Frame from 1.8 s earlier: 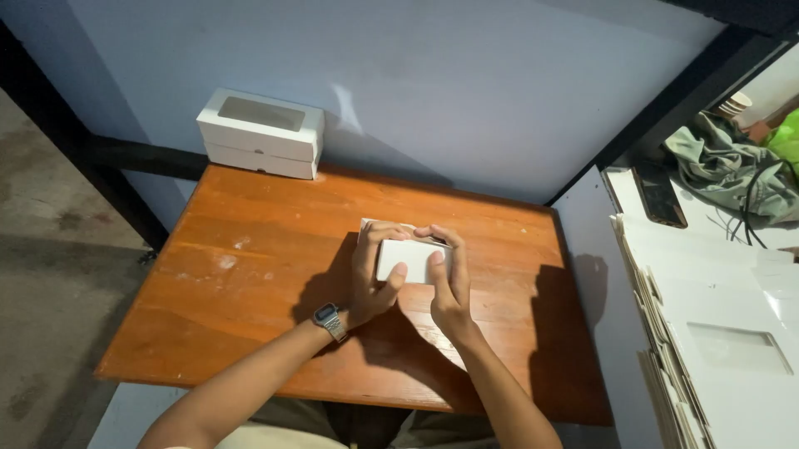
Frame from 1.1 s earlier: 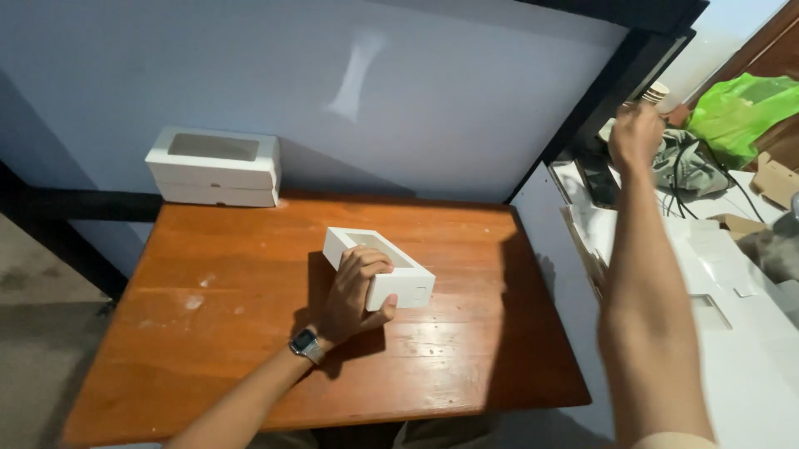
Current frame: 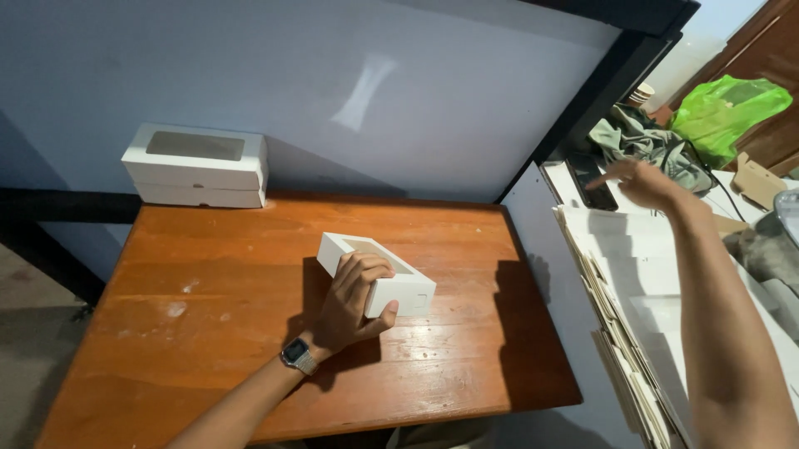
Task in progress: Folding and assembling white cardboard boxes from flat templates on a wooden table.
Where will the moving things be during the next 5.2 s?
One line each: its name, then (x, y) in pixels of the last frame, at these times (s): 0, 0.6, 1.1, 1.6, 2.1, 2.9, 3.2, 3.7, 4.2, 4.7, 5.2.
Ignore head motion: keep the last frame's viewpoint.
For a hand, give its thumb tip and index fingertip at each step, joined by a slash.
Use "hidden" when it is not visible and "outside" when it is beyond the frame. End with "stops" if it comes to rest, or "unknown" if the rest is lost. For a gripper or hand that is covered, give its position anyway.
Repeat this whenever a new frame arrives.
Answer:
white cardboard box with window: (378, 273) (356, 248) (369, 254) (369, 259) (367, 264) (377, 257) (380, 255) (384, 242) (378, 223) (381, 218) (387, 225)
left hand: (395, 302)/(388, 277) (342, 253)/(335, 232) (357, 260)/(349, 241) (364, 269)/(361, 252) (358, 272)/(358, 254) (382, 281)/(380, 246) (386, 276)/(372, 240) (400, 282)/(361, 214) (399, 284)/(367, 234) (401, 290)/(387, 254) (402, 287)/(370, 243)
right hand: (634, 183)/(588, 187) outside/(508, 36) (384, 263)/(385, 209) (398, 257)/(392, 230) (407, 265)/(390, 233) (369, 278)/(423, 222) (393, 265)/(419, 222) (420, 259)/(423, 231) (428, 257)/(415, 261) (387, 275)/(404, 254) (429, 259)/(434, 244)

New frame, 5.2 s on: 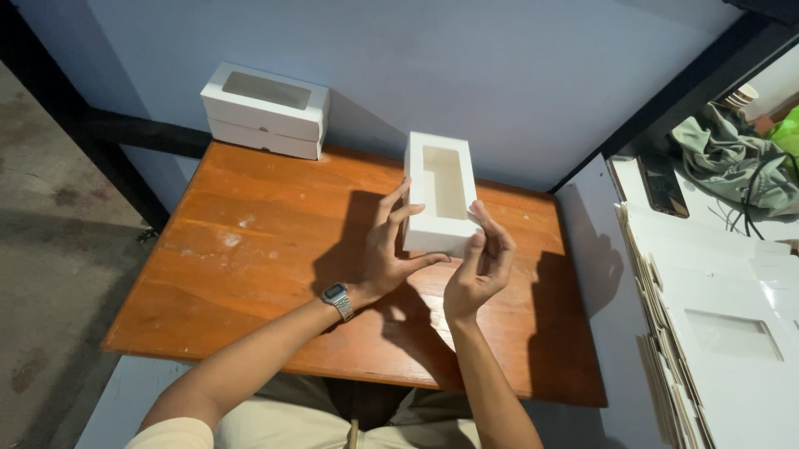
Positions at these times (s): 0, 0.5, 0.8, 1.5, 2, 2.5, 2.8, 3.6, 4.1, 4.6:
white cardboard box with window: (441, 193) (418, 206) (412, 202) (405, 199) (410, 212) (412, 200) (434, 203) (438, 201) (443, 210) (439, 209)
left hand: (445, 258)/(421, 209) (444, 251)/(443, 212) (422, 228)/(448, 216) (419, 219)/(448, 204) (418, 240)/(466, 226) (433, 230)/(445, 201) (446, 242)/(431, 192) (440, 249)/(435, 205) (432, 242)/(424, 198) (423, 237)/(411, 188)
right hand: (479, 234)/(486, 219) (491, 221)/(473, 206) (465, 223)/(479, 202) (451, 240)/(474, 195) (490, 225)/(474, 217) (440, 238)/(478, 198) (447, 232)/(498, 198) (496, 229)/(494, 205) (483, 224)/(484, 209) (474, 230)/(479, 199)

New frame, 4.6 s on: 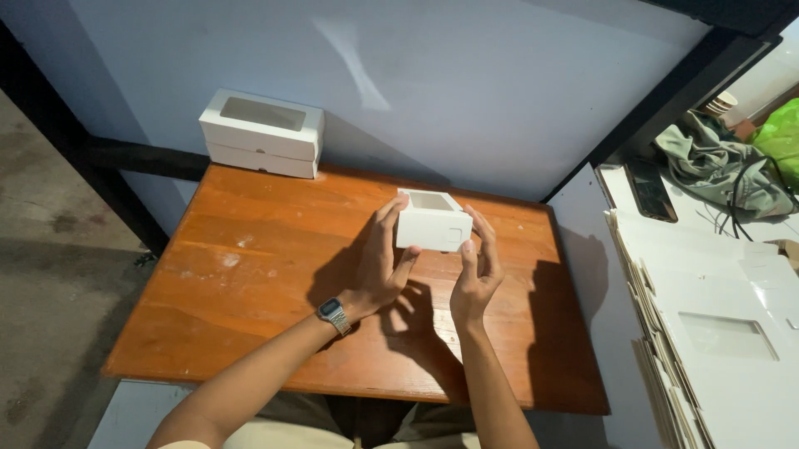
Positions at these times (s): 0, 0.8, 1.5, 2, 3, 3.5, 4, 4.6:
white cardboard box with window: (433, 221) (431, 219) (413, 203) (422, 209) (430, 255) (428, 335) (415, 251) (433, 341)
left hand: (419, 249)/(405, 202) (420, 243)/(405, 196) (426, 260)/(429, 226) (417, 253)/(401, 207) (422, 305)/(421, 250) (409, 395)/(408, 392) (452, 350)/(470, 348) (421, 381)/(426, 290)
right hand: (467, 240)/(471, 211) (468, 240)/(471, 210) (407, 257)/(477, 204) (461, 245)/(469, 219) (461, 257)/(482, 229) (458, 362)/(470, 331) (513, 359)/(514, 276) (513, 309)/(485, 270)

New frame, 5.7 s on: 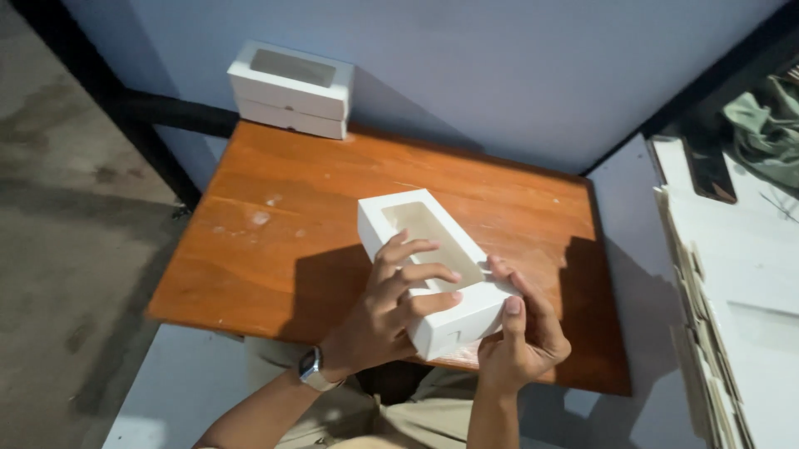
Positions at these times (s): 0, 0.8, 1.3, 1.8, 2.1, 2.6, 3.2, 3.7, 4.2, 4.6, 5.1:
white cardboard box with window: (437, 271) (415, 262) (415, 261) (425, 269) (460, 293) (465, 304) (435, 276) (432, 274) (428, 273) (429, 276) (434, 288)
left hand: (453, 332)/(456, 299) (460, 296)/(478, 283) (447, 297)/(485, 267) (459, 301)/(463, 262) (457, 327)/(451, 286) (455, 355)/(458, 315) (475, 330)/(476, 320) (468, 322)/(472, 316) (459, 341)/(469, 316) (469, 333)/(454, 311) (482, 361)/(483, 367)
right hand: (511, 299)/(515, 277) (490, 302)/(517, 241) (488, 323)/(533, 238) (478, 323)/(530, 243) (504, 326)/(532, 273) (538, 325)/(532, 299) (486, 320)/(532, 261) (492, 318)/(529, 258) (488, 322)/(529, 257) (479, 331)/(527, 257) (543, 297)/(541, 282)

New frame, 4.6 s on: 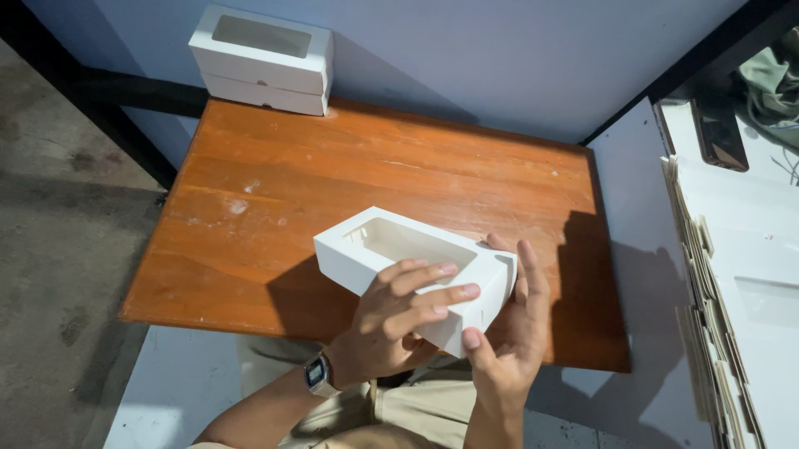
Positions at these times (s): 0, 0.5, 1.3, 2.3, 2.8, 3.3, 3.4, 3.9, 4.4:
white cardboard box with window: (416, 272) (423, 282) (422, 264) (470, 259) (450, 277) (478, 258) (475, 263) (452, 272) (446, 263)
left hand: (461, 333)/(443, 313) (477, 358)/(477, 368) (457, 313)/(479, 298) (421, 354)/(401, 231) (342, 317)/(341, 242) (348, 255)/(384, 196) (364, 273)/(388, 207) (355, 286)/(371, 218) (444, 363)/(425, 282)
right hand: (471, 333)/(523, 246) (541, 287)/(538, 269) (494, 329)/(509, 249) (450, 326)/(482, 289) (559, 320)/(577, 273) (575, 324)/(601, 283) (565, 332)/(593, 300) (571, 335)/(562, 321) (492, 295)/(513, 255)

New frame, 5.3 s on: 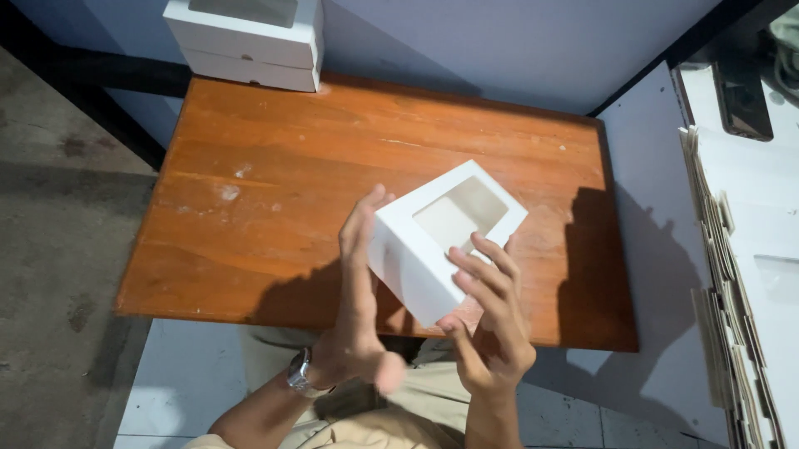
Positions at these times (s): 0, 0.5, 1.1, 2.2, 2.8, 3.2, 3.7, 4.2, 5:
white cardboard box with window: (444, 239) (437, 224) (501, 261) (422, 288) (419, 268) (448, 265) (469, 273) (413, 277) (429, 325)
left hand: (391, 392)/(368, 214) (401, 294)/(370, 234) (450, 424)/(443, 313) (335, 214)/(362, 228) (323, 202)/(341, 214) (344, 258)/(366, 215) (374, 230)/(374, 188) (349, 229)/(404, 178) (367, 280)/(424, 262)
right hand: (443, 317)/(459, 274) (426, 333)/(426, 317) (456, 352)/(467, 341) (539, 274)/(534, 246) (528, 316)/(538, 254) (562, 293)/(561, 231) (546, 356)/(597, 297) (393, 376)/(382, 344) (466, 321)/(481, 260)

